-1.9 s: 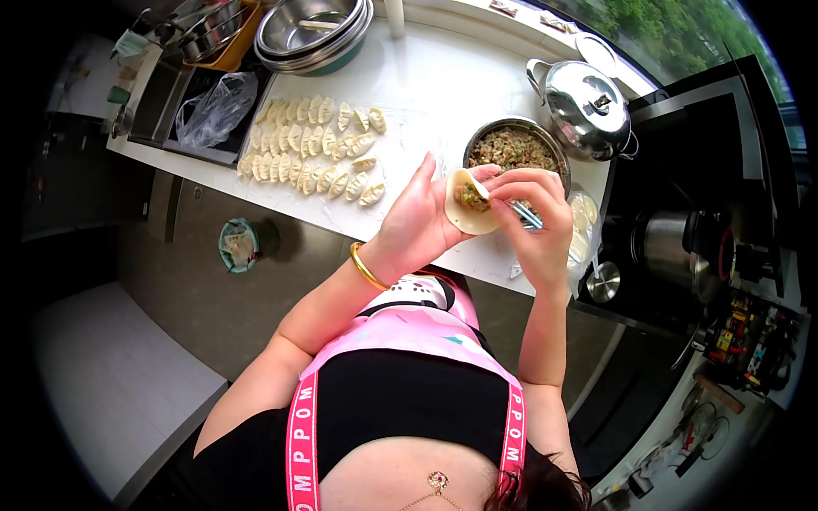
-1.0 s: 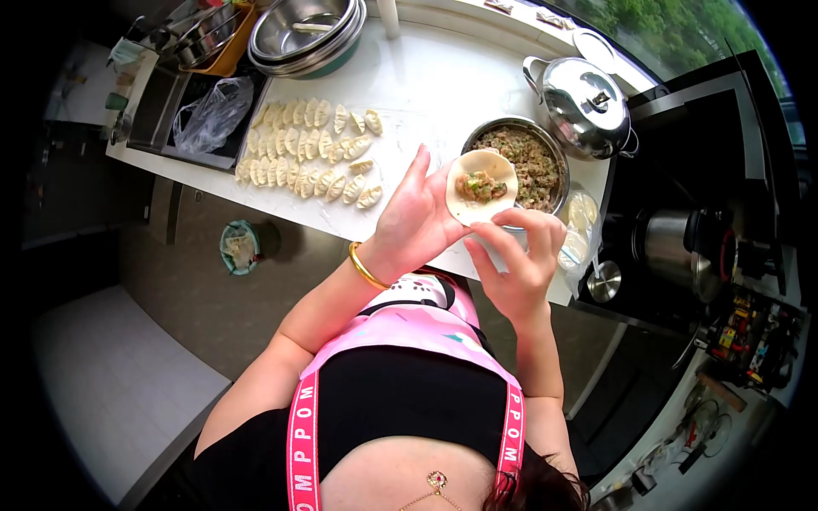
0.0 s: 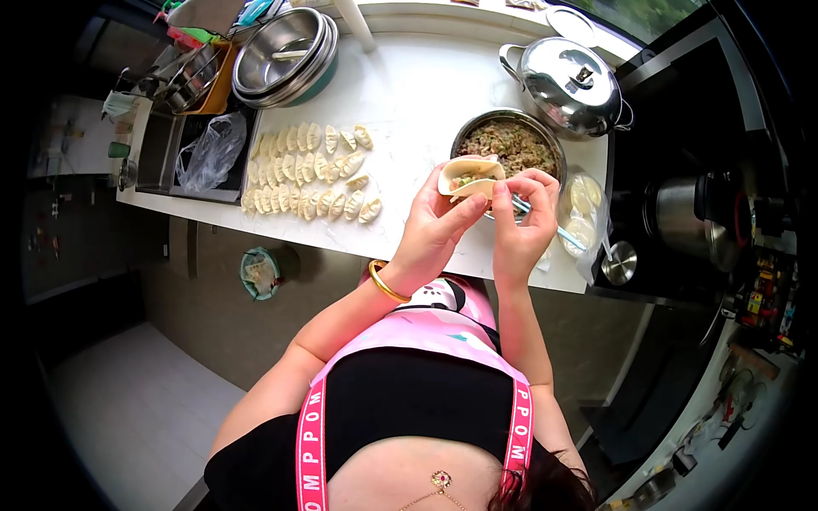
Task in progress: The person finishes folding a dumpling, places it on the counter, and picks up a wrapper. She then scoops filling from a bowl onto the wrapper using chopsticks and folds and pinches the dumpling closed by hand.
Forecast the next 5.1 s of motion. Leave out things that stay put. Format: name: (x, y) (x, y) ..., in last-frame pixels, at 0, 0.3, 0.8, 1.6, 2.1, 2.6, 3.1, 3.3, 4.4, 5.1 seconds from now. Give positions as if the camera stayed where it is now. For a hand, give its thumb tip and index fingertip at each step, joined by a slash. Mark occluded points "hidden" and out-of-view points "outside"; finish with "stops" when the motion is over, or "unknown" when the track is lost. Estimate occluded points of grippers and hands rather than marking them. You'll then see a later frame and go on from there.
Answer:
dumpling (round wrapper with filling): (470, 178) (470, 186) (467, 189) (463, 189) (456, 193) (458, 207) (438, 209) (426, 211) (413, 207) (412, 207)
light blue chopsticks: (557, 229) (557, 227) (556, 226) (552, 224) (548, 224) (550, 226) (533, 222) (522, 223) (508, 221) (507, 219)
left hand: (475, 190)/(478, 158) (474, 187)/(477, 171) (464, 182)/(469, 174) (460, 179)/(466, 174) (460, 190)/(463, 182) (460, 208)/(459, 195) (441, 204)/(436, 197) (430, 201)/(423, 198) (408, 193)/(397, 192) (408, 194)/(396, 194)
right hand: (493, 187)/(503, 189) (493, 185)/(502, 187) (488, 185)/(499, 188) (475, 188)/(488, 179) (476, 194)/(487, 191) (475, 211)/(479, 198) (452, 206)/(461, 203) (443, 204)/(450, 202) (424, 203)/(426, 197) (422, 198)/(424, 201)

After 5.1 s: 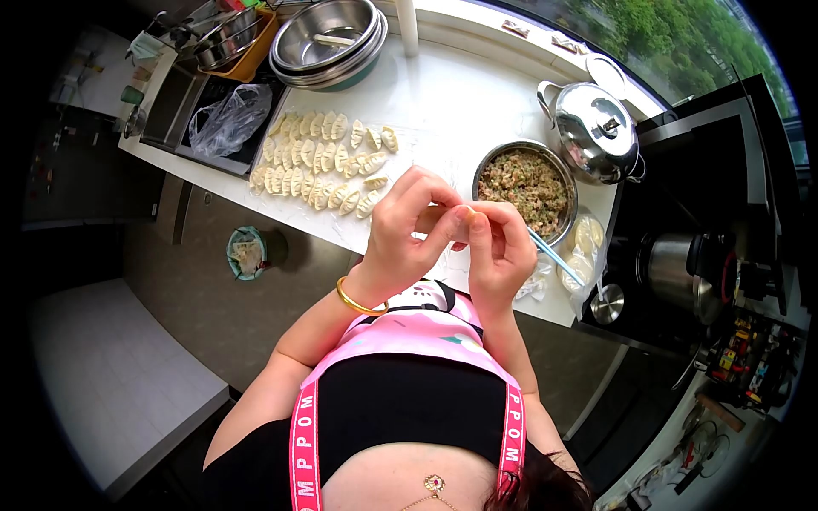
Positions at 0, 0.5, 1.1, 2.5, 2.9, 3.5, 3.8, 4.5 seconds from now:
dumpling (round wrapper with filling): (460, 220) (453, 212) (454, 219) (466, 215) (465, 215) (468, 217) (486, 215) (490, 215)
light blue chopsticks: (544, 248) (548, 249) (544, 250) (549, 260) (549, 256) (550, 257) (560, 265) (560, 271)
left hand: (460, 207)/(449, 205) (446, 197)/(435, 194) (443, 200)/(432, 198) (459, 215)/(450, 205) (449, 209)/(445, 207) (463, 208)/(456, 202) (456, 218)/(451, 196) (460, 216)/(454, 213)
right hand: (471, 213)/(472, 216) (472, 221)/(475, 209) (475, 229)/(476, 228) (496, 207)/(477, 204) (488, 206)/(474, 203) (483, 207)/(478, 203) (514, 209)/(499, 204) (517, 209)/(502, 204)

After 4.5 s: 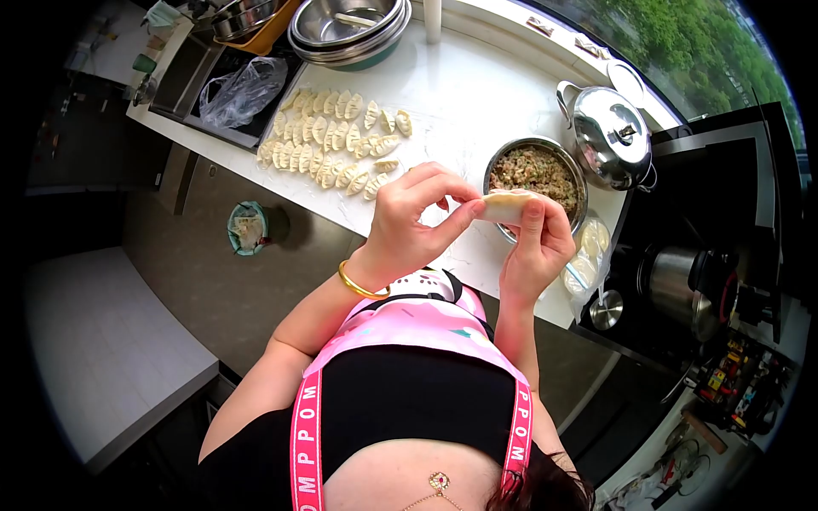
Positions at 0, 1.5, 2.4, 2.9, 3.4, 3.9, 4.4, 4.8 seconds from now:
dumpling (round wrapper with filling): (507, 206) (512, 205) (512, 206) (505, 208) (505, 205) (502, 206) (492, 208) (482, 205)
left hand: (477, 204)/(471, 199) (471, 199)/(463, 183) (479, 215)/(472, 208) (472, 207)/(466, 207) (474, 198)/(467, 194) (481, 196)/(471, 190) (476, 195)/(469, 194) (471, 194)/(466, 188)
right hand: (535, 202)/(518, 196) (546, 203)/(527, 196) (550, 207)/(532, 197) (541, 206)/(523, 199) (540, 202)/(521, 197) (528, 203)/(512, 196) (504, 207)/(501, 199) (489, 206)/(502, 198)

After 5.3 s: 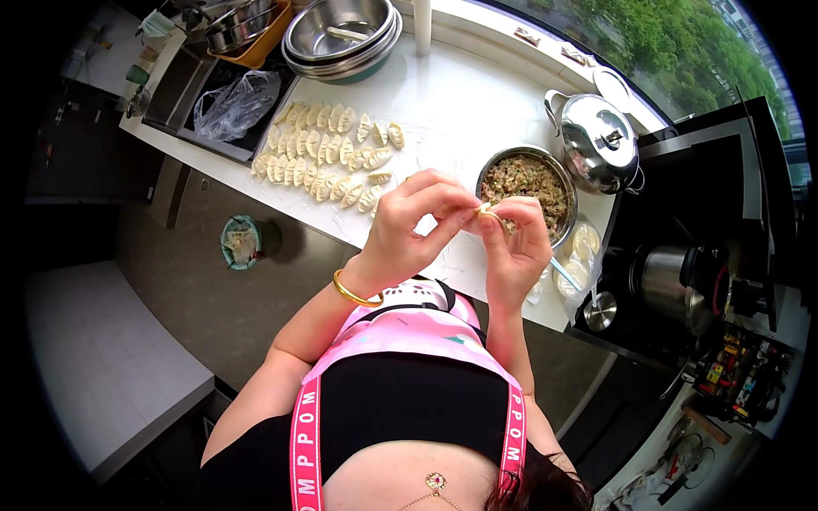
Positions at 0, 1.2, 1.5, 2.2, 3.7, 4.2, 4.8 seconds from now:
dumpling (round wrapper with filling): (481, 215) (468, 213) (463, 216) (459, 217) (458, 213) (454, 214) (452, 217)
light blue chopsticks: (557, 266) (553, 262) (550, 263) (542, 260) stops
left hand: (467, 211)/(470, 204) (461, 206)/(447, 172) (449, 211)/(449, 202) (448, 216)/(450, 199) (440, 211)/(443, 194) (441, 216)/(433, 185) (443, 219)/(435, 185)
right hand: (478, 217)/(493, 210) (470, 214)/(480, 207) (471, 216)/(481, 205) (451, 218)/(461, 206) (452, 213)/(463, 202) (459, 212)/(465, 206) (450, 219)/(459, 211)

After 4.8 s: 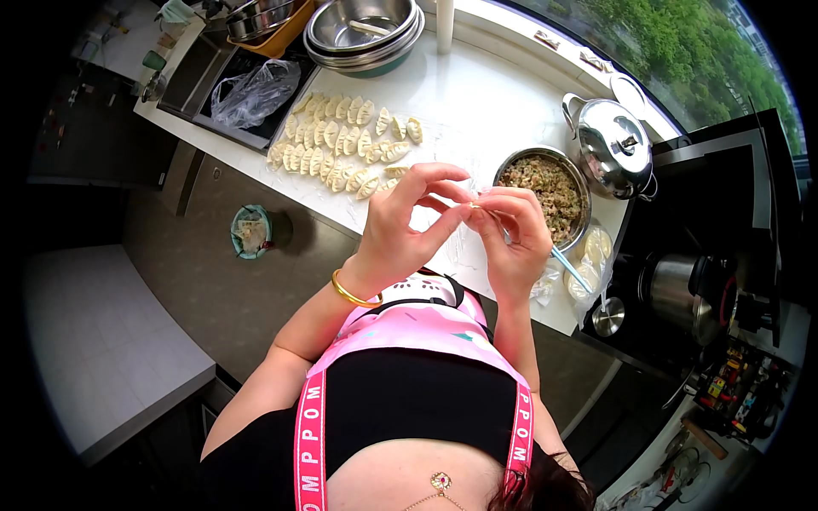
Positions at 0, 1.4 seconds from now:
left hand: (465, 209)/(460, 173) (470, 185)/(468, 183)
right hand: (471, 209)/(481, 202) (502, 203)/(502, 196)

